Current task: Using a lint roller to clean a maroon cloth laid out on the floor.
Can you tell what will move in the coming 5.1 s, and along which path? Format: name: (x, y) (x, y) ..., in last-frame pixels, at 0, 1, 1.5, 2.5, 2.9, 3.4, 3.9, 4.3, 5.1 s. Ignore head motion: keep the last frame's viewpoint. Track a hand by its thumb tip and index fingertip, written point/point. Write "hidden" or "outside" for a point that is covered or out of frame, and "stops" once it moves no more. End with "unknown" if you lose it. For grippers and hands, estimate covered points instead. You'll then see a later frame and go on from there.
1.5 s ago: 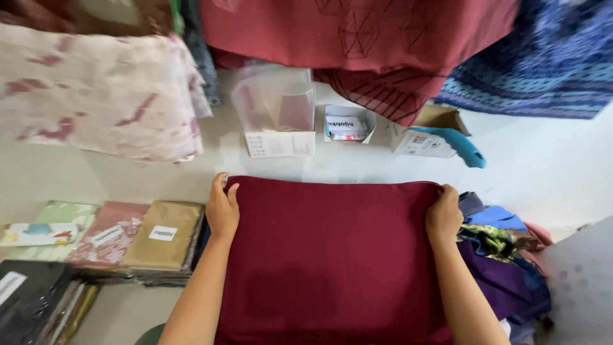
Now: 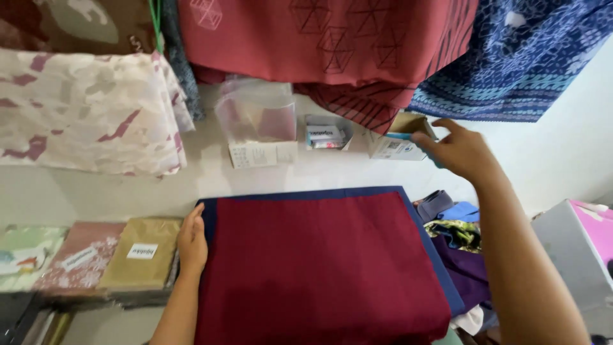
blue lint roller: (430, 137) (219, 221) (301, 297) (345, 288) (307, 200) (376, 295) (341, 207) (409, 295) (415, 281)
left hand: (197, 218)/(201, 206) (166, 225)/(186, 206) (237, 227)/(232, 214) (231, 230)/(229, 215) stops
right hand: (416, 134)/(433, 126) (235, 237)/(229, 222) (324, 333)/(317, 307) (363, 324)/(364, 297) (311, 219)/(314, 203) (392, 338)/(394, 306) (348, 228)/(349, 210) (423, 337)/(421, 307) (429, 323)/(430, 291)

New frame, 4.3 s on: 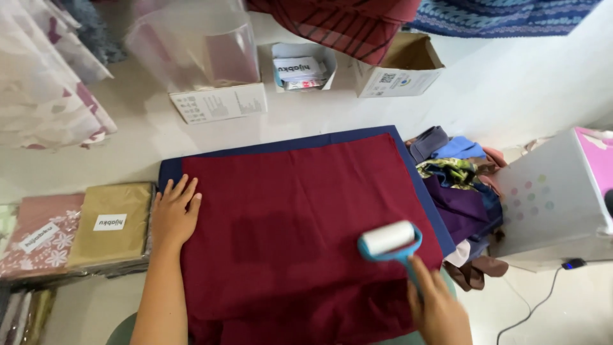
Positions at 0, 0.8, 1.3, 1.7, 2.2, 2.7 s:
blue lint roller: (395, 248) (401, 233) (396, 156) (392, 136) (405, 57) (407, 76)
left hand: (199, 194)/(196, 180) (196, 197)/(194, 181) (194, 199)/(191, 183) (194, 199)/(191, 180) (197, 185)/(194, 169) (187, 174)/(181, 180)
right hand: (408, 285)/(407, 258) (415, 272)/(416, 241) (403, 178)/(406, 161) (415, 157)/(417, 137) (439, 78)/(434, 59) (390, 132)/(391, 127)

